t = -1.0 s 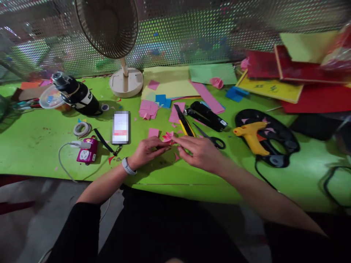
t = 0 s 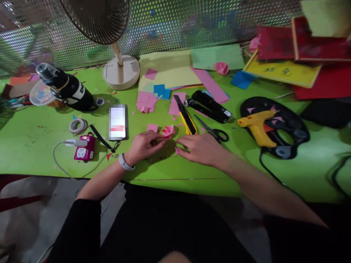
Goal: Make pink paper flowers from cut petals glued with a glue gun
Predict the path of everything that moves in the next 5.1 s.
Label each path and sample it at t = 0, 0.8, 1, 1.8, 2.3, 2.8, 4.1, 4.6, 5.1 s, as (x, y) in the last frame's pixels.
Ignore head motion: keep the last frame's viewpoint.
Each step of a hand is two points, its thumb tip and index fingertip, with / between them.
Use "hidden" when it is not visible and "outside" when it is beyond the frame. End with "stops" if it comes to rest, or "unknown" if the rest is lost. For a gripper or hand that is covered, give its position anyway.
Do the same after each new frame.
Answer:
pink paper flower: (167, 132) (174, 126) (176, 123) (172, 127) (165, 130) stops
black-handled scissors: (214, 131) (214, 131) (214, 131) (214, 131) (214, 131) (214, 131) (208, 130) (211, 130) (215, 124)
yellow glue gun: (258, 124) (258, 124) (258, 124) (257, 118) (270, 121) stops
thin white stick: hidden hidden hidden hidden hidden hidden (166, 76) (166, 72) (173, 65)
left hand: (166, 143)/(165, 137) (169, 129)/(169, 125) (172, 132)/(171, 126) (168, 131)/(166, 132) (158, 120)/(154, 128) (159, 99)/(163, 98) (158, 95)/(159, 92) (156, 82)/(156, 78) (165, 69)/(168, 65)
right hand: (178, 146)/(179, 145) (182, 128)/(179, 127) (182, 127)/(180, 127) (248, 131)/(264, 123) (217, 116)/(215, 114) (178, 90)/(177, 93) (212, 133)/(216, 129) (217, 137)/(216, 130) (216, 141)/(212, 126)

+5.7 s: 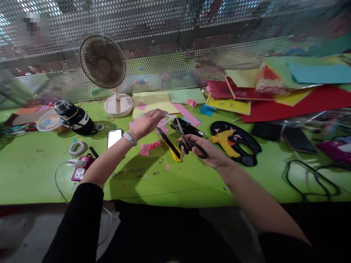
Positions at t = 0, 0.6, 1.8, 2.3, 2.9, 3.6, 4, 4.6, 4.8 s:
black-handled scissors: (185, 140) (183, 137) (175, 131) (174, 135) (177, 139) (184, 142) (184, 141) (194, 130) (185, 146)
thin white stick: (169, 117) (168, 120) (164, 122) (164, 122) (167, 125) (169, 129) (174, 131) (163, 112) (153, 100)
left hand: (163, 118)/(167, 114) (158, 115)/(163, 113) (164, 125)/(165, 130) (162, 129)/(162, 129) (167, 131)/(168, 131) (167, 133)/(167, 132) (172, 137)/(172, 139) (163, 120)/(164, 119) (154, 108)/(155, 108)
right hand: (186, 151)/(178, 142) (180, 144)/(177, 136) (171, 139)/(170, 135) (170, 142)/(169, 139) (170, 148)/(172, 142) (177, 151)/(180, 147) (177, 148)/(177, 145) (183, 143)/(189, 137) (178, 150)/(186, 147)

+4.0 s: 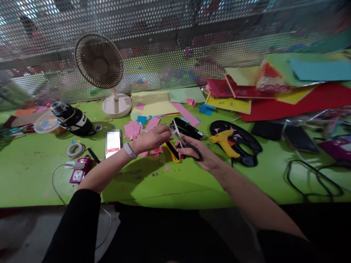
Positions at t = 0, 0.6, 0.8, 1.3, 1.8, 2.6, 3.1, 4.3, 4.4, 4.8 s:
black-handled scissors: (182, 142) (193, 131) (184, 147) (187, 146) (188, 147) (177, 127) (177, 125) (182, 149) stops
thin white stick: (173, 132) (161, 113) (150, 101) (155, 102) (159, 103) (176, 131) (177, 129) (179, 133) (180, 136) (167, 139)
left hand: (170, 138)/(171, 140) (161, 121)/(162, 120) (152, 108)/(153, 109) (160, 109)/(154, 109) (162, 112)/(160, 111) (175, 136)/(174, 134) (173, 133)/(172, 134) (180, 137)/(176, 137) (181, 143)/(176, 142) (168, 143)/(167, 142)
right hand: (175, 150)/(176, 147) (181, 144)/(188, 138) (177, 151)/(185, 147) (180, 149)/(186, 145) (182, 151)/(186, 144) (177, 134)/(175, 118) (177, 131)/(178, 115) (178, 131)/(181, 138) (178, 137)/(182, 144) (207, 164)/(213, 173)

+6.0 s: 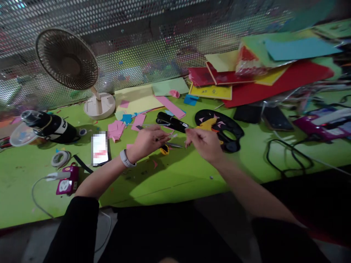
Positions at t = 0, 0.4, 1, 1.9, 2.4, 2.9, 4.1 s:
thin white stick: (173, 135) (173, 134) (171, 135) (167, 133) (166, 132) (167, 132) (165, 125)
left hand: (170, 139)/(169, 138) (168, 139)/(167, 138) (164, 140)/(164, 140) (162, 140)/(162, 139) (161, 140)/(161, 139) (162, 139)/(162, 138) (165, 130)/(164, 130)
right hand: (185, 132)/(187, 143) (176, 135)/(173, 137) (173, 136)/(169, 137) (170, 135)/(167, 133) (170, 134)/(168, 132) (169, 134)/(169, 132) (183, 160)/(180, 163)

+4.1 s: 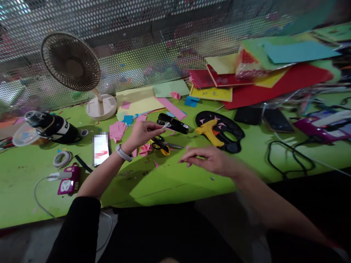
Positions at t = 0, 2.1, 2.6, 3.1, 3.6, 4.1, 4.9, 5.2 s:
yellow glue gun: (208, 129) hidden hidden (180, 127) (187, 121) (187, 124) stops
thin white stick: (166, 126) (173, 130) (173, 131) (170, 132) (166, 135) stops
left hand: (166, 131)/(166, 130) (173, 140)/(173, 137) (171, 141)/(171, 138) (169, 140)/(169, 136) (164, 138)/(162, 135) (165, 142)/(167, 139) (165, 140)/(165, 139) (164, 140)/(164, 145)

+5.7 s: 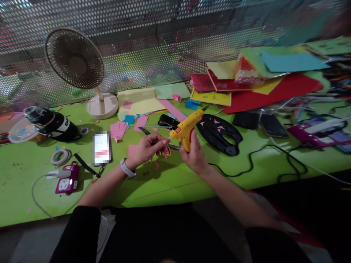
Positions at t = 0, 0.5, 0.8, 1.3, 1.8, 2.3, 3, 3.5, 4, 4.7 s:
pink paper flower: hidden hidden (147, 151) (147, 151) (147, 151) (145, 151) (146, 151) (135, 135) (143, 142) (148, 149)
yellow glue gun: (186, 127) (188, 125) (205, 123) (208, 131) stops
thin white stick: (168, 140) (171, 138) (154, 129) (139, 134) hidden hidden hidden hidden hidden hidden
left hand: (169, 142)/(165, 145) (168, 139)/(168, 136) (154, 129)/(155, 133) (141, 136)/(138, 144) (143, 150)/(143, 147) (140, 149)/(142, 149) (144, 155)/(143, 153) (133, 142)/(132, 142) (140, 148)/(139, 150) (147, 153)/(146, 153)
right hand: (180, 146)/(194, 132) (186, 142)/(199, 122) (207, 134)/(213, 119) (218, 138)/(220, 128) (160, 150)/(156, 147) (153, 151)/(149, 148) (160, 145)/(156, 143) (158, 149)/(154, 147) (155, 151)/(150, 146) (153, 149)/(152, 148)

